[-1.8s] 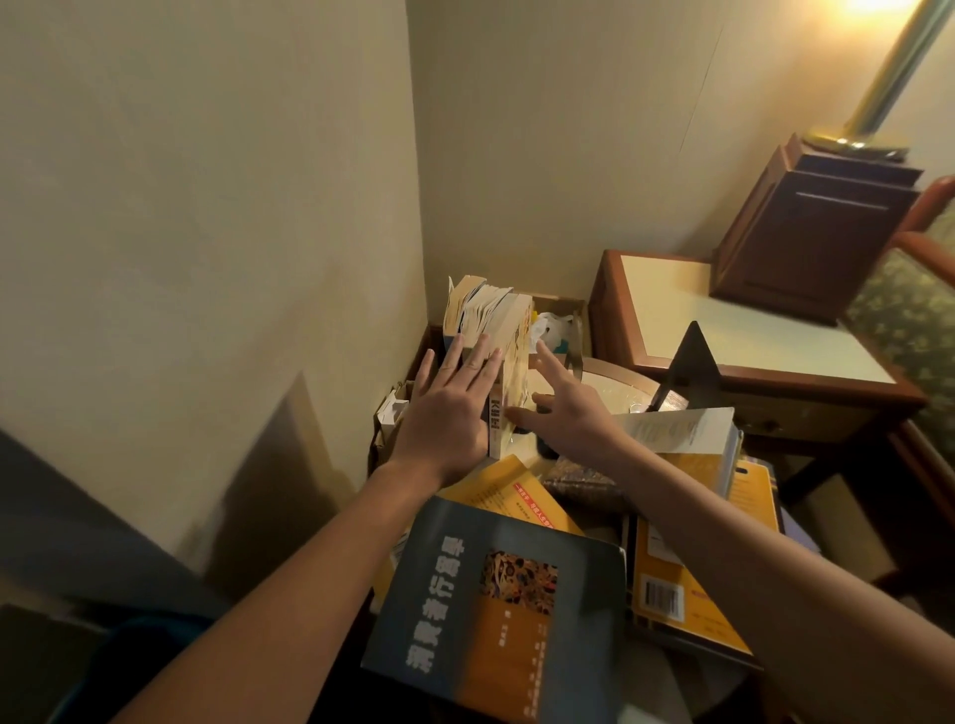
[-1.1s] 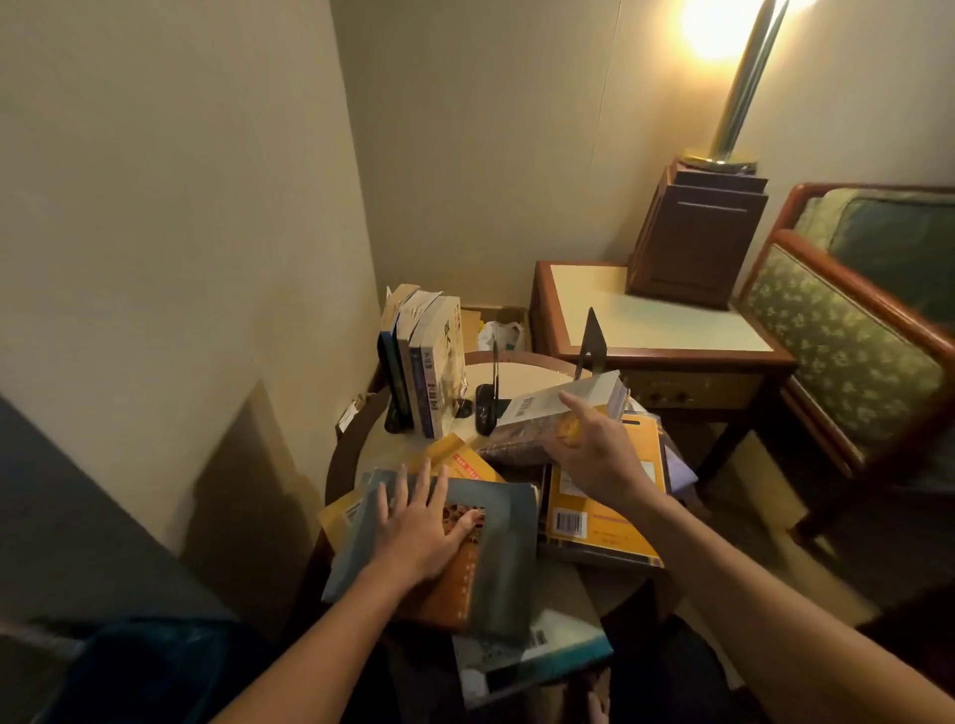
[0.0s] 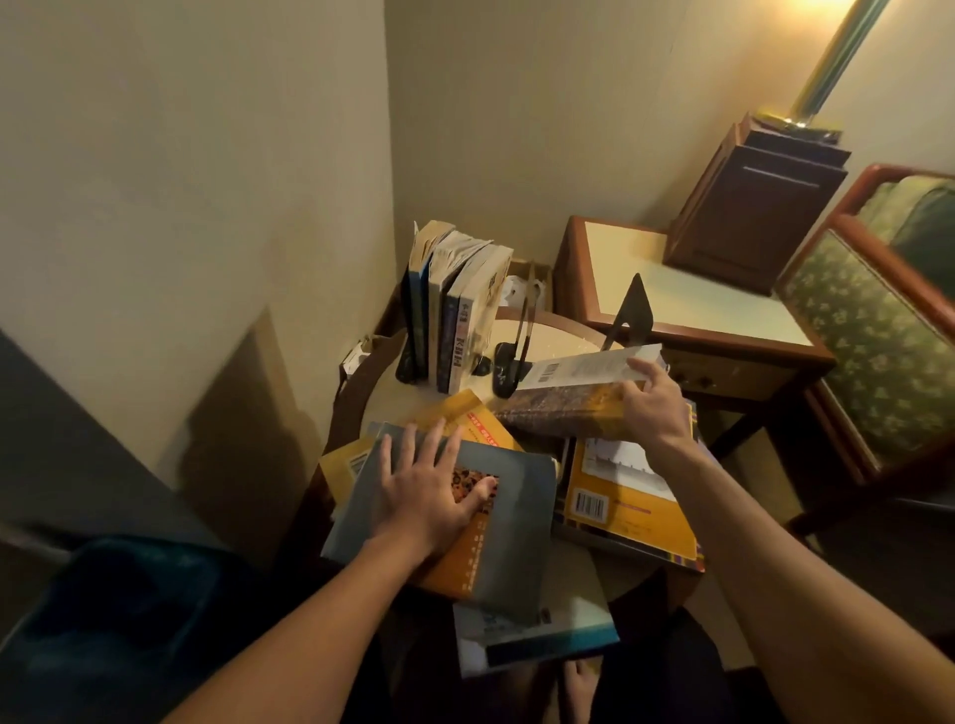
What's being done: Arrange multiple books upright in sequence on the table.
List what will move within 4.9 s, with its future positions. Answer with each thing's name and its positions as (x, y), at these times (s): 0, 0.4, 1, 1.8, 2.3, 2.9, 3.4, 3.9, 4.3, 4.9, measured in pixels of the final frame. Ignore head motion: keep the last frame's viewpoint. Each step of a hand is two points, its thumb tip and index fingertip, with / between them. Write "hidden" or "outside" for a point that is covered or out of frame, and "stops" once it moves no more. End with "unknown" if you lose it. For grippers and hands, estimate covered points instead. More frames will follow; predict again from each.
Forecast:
thick book with white and brown-gold cover: (579, 394) (606, 344) (658, 274) (581, 236) (491, 272) (469, 304) (452, 301) (485, 303) stops
paperback with white spine and black title: (475, 321) (475, 321) (475, 321) (470, 284) (440, 282) (443, 293) (440, 305) (447, 314) stops
thin paperback with blue spine: (454, 321) (454, 321) (454, 321) (456, 262) (426, 249) (422, 245) (420, 251) (435, 304) stops
left hand: (488, 474)/(458, 422) (490, 473)/(457, 423) (523, 418)/(521, 350) (458, 350)/(457, 281) (446, 342)/(442, 261) (448, 318)/(429, 252) (442, 343)/(439, 262) (436, 360)/(450, 297) (428, 447)/(411, 399) (399, 505)/(367, 458)
right hand: (622, 379)/(629, 356) (655, 330)/(662, 291) (723, 258)/(734, 206) (645, 218)/(656, 165) (509, 243)/(506, 207) (464, 261)/(474, 259) (470, 271)/(466, 274) (491, 317)/(478, 294) (493, 441)/(484, 409) (480, 486)/(483, 437)

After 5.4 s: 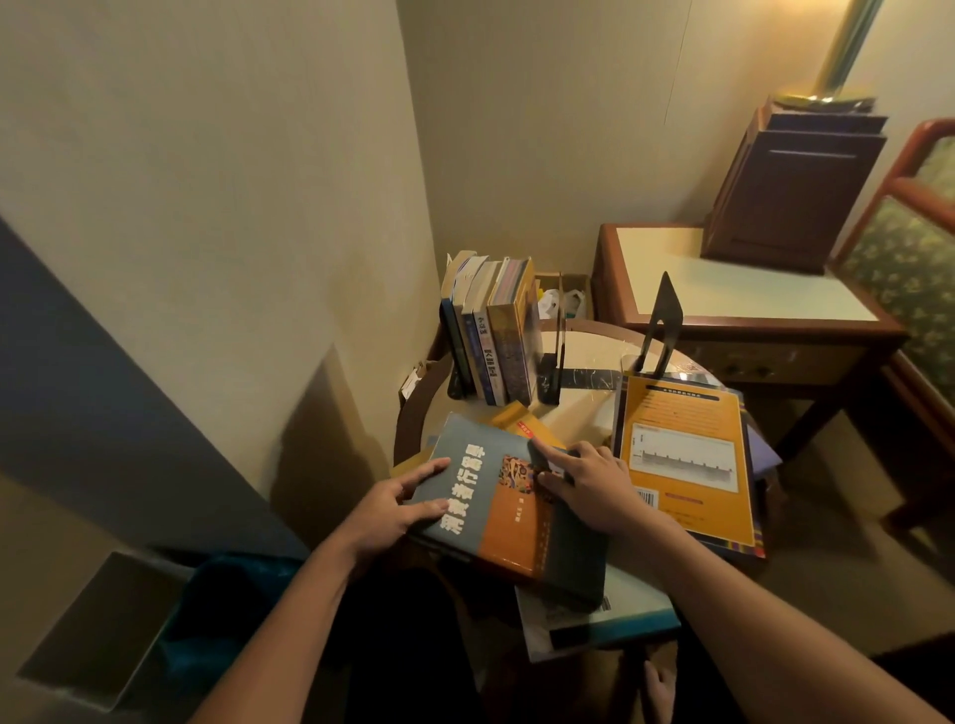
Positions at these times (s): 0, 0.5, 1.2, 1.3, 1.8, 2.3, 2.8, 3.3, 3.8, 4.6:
gray and orange book with leopard picture: (507, 505) (511, 504) (484, 422) (485, 425) (511, 423) (551, 431) (573, 411) (583, 260) (550, 281) (545, 319)
left hand: (451, 502)/(454, 458) (465, 482)/(469, 438) (476, 384)/(484, 324) (484, 386)/(498, 329) (486, 388)/(487, 355) (601, 472)/(561, 402) (504, 455)/(493, 436) (499, 461)/(473, 423) stops
right hand: (538, 472)/(535, 433) (538, 469)/(530, 431) (490, 393)/(493, 353) (487, 383)/(495, 342) (523, 371)/(526, 323) (569, 391)/(567, 329) (594, 363)/(580, 307) (624, 220)/(626, 159) (566, 244)/(562, 200) (529, 269)/(535, 248)

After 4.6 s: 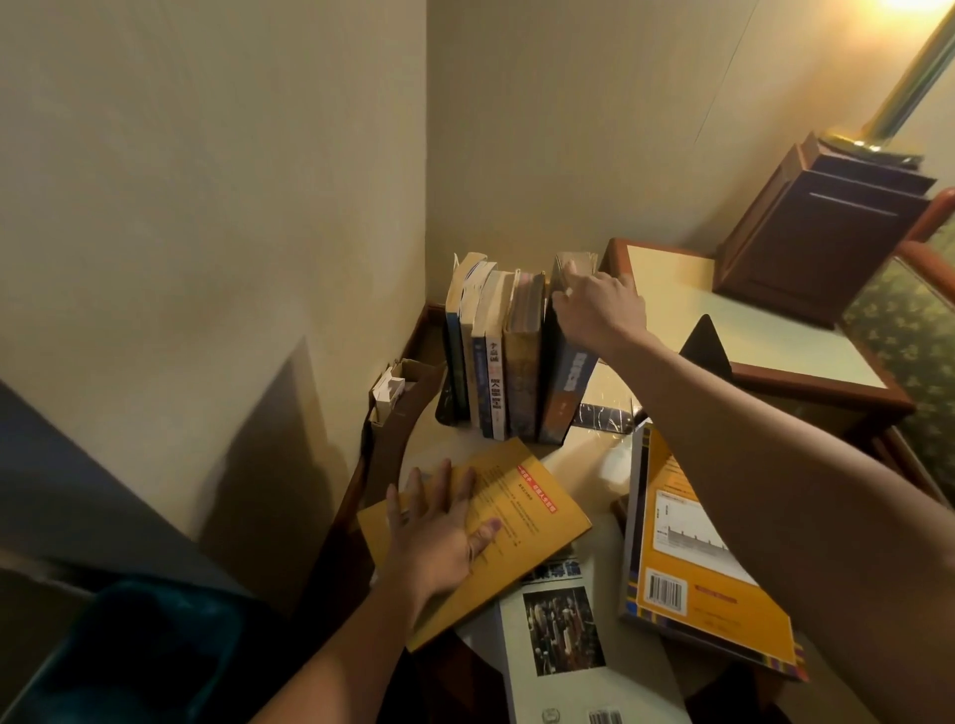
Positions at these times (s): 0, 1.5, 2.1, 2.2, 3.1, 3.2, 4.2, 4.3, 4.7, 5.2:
orange book with white chart and black spine: (706, 555) (706, 555) (706, 555) (706, 555) (716, 534) (721, 535) (619, 569) (617, 584) (630, 604) (684, 546)
left hand: (495, 520)/(468, 464) (491, 543)/(460, 483) (464, 586)/(425, 532) (491, 586)/(454, 529) (685, 568)/(670, 506) (684, 561)/(674, 502) (592, 544)/(618, 495) (609, 540)/(617, 503) (601, 541)/(609, 536) (697, 575)/(643, 459)
right hand: (562, 291)/(569, 266) (616, 508)/(627, 444) (661, 609)/(667, 544) (677, 605)/(683, 543) (741, 584)/(750, 533) (755, 580)/(758, 533) (803, 549)/(752, 489) (791, 570)/(738, 507) (760, 593)/(719, 497) (781, 551)/(775, 470)

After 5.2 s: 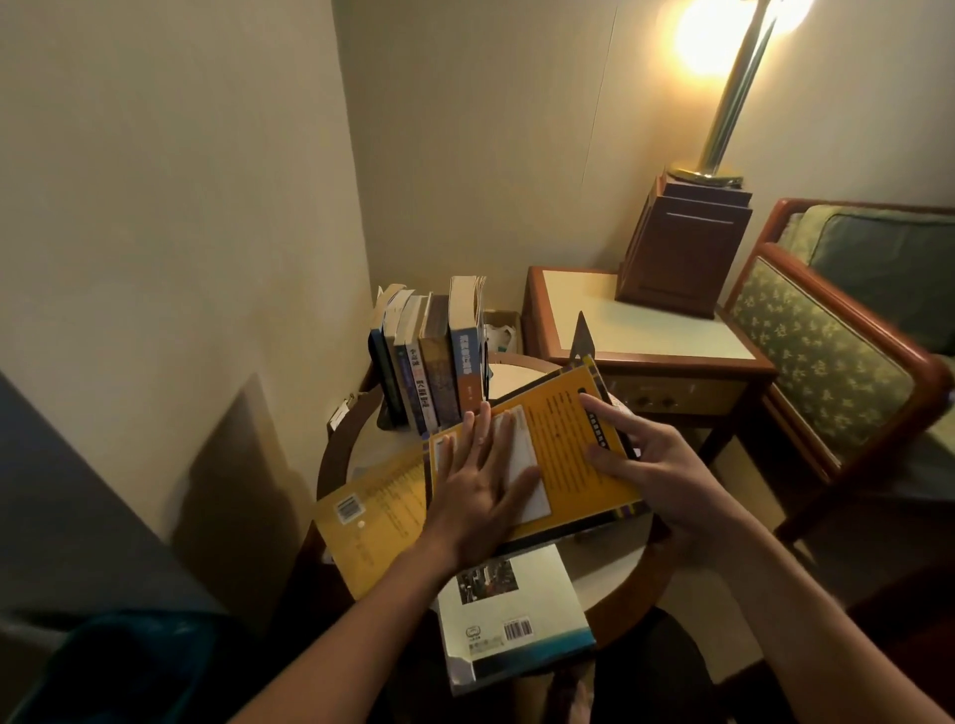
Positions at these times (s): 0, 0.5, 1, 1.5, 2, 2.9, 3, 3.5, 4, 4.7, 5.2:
orange book with white chart and black spine: (534, 460) (569, 379) (518, 360) (500, 354) stops
yellow book with red label: (380, 522) (380, 522) (380, 522) (380, 522) (380, 522) (380, 522) (385, 462) (395, 495) (438, 474) (570, 415) (536, 345)
left hand: (534, 471)/(505, 406) (450, 493)/(411, 460) (446, 498)/(415, 457) (447, 497)/(415, 458) (447, 498)/(417, 457) (399, 529)/(368, 493) (389, 535)/(347, 502) (364, 544)/(343, 514) (385, 496)/(385, 461) (466, 513)/(437, 471) (449, 515)/(413, 475)
right hand: (591, 447)/(583, 395) (602, 357)/(606, 309) (535, 339)/(515, 301) (491, 369)/(490, 301) (487, 362)/(486, 297) (482, 498)/(482, 440) (475, 499)/(472, 448) (471, 516)/(466, 488) (493, 497)/(489, 469) (612, 422)/(607, 371) (575, 345)/(564, 308)

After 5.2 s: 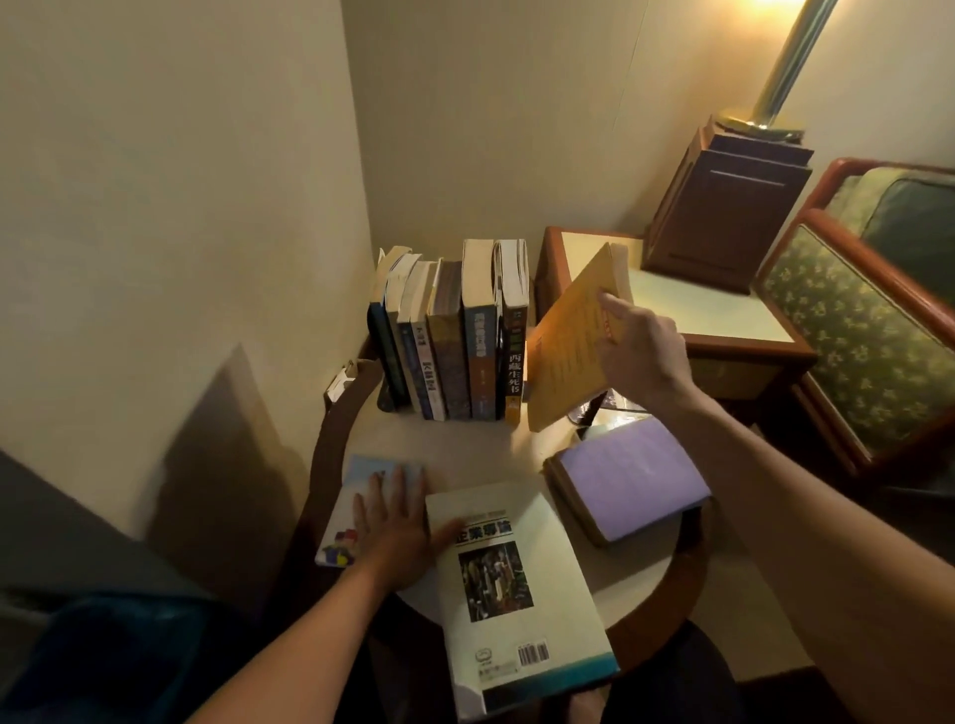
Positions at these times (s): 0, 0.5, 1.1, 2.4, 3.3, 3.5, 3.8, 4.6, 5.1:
yellow book with red label: (576, 339) (535, 353) (532, 342) stops
white book with photo and teal stripe: (515, 591) (515, 591) (515, 591) (515, 591) (503, 568) (501, 563) (500, 568) (487, 612) (558, 566)
left hand: (458, 519)/(417, 466) (460, 518)/(421, 465) (461, 521)/(420, 466) (474, 536)/(429, 478) (482, 662)/(461, 614) (484, 655)/(481, 604) (494, 664)/(484, 591) (411, 710)/(470, 614) (525, 592)/(534, 507)
right hand: (614, 333)/(603, 287) (524, 365)/(534, 284) (521, 359)/(531, 277) (522, 503)/(542, 428) (527, 652)/(553, 584) (524, 650)/(550, 585) (521, 661)/(545, 591) (611, 631)/(587, 560) (632, 585)/(614, 502)

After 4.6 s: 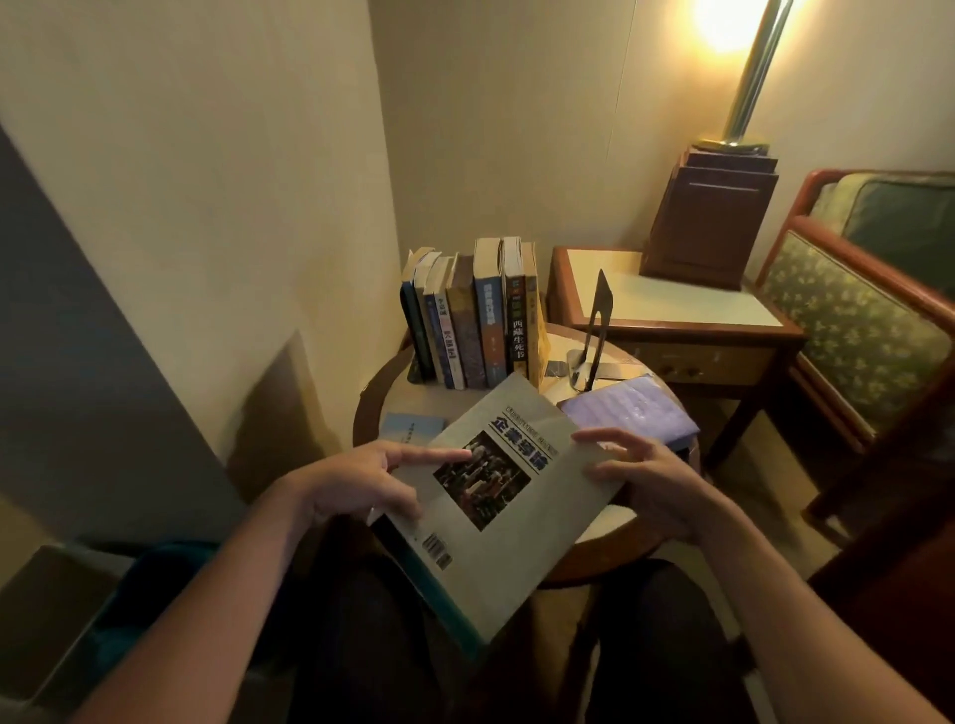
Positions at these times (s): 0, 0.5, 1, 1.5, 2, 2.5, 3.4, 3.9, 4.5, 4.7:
white book with photo and teal stripe: (495, 500) (553, 469) (590, 393) (589, 317) (641, 294) (585, 306) (545, 320) stops
left hand: (434, 513)/(476, 453) (520, 458)/(527, 402) (540, 407)/(522, 380) (458, 425)/(436, 400) (461, 425)/(438, 396) (459, 421)/(439, 395) (459, 424)/(438, 395) (459, 422)/(438, 395) (531, 428)/(510, 401) (598, 426)/(561, 401)
right hand: (582, 470)/(569, 438) (596, 434)/(583, 383) (619, 360)/(613, 310) (602, 287)/(600, 245) (645, 265)/(646, 224) (595, 273)/(590, 238) (537, 314)/(536, 260) (535, 320)/(544, 260) (642, 423)/(647, 390) (642, 424)/(669, 393)

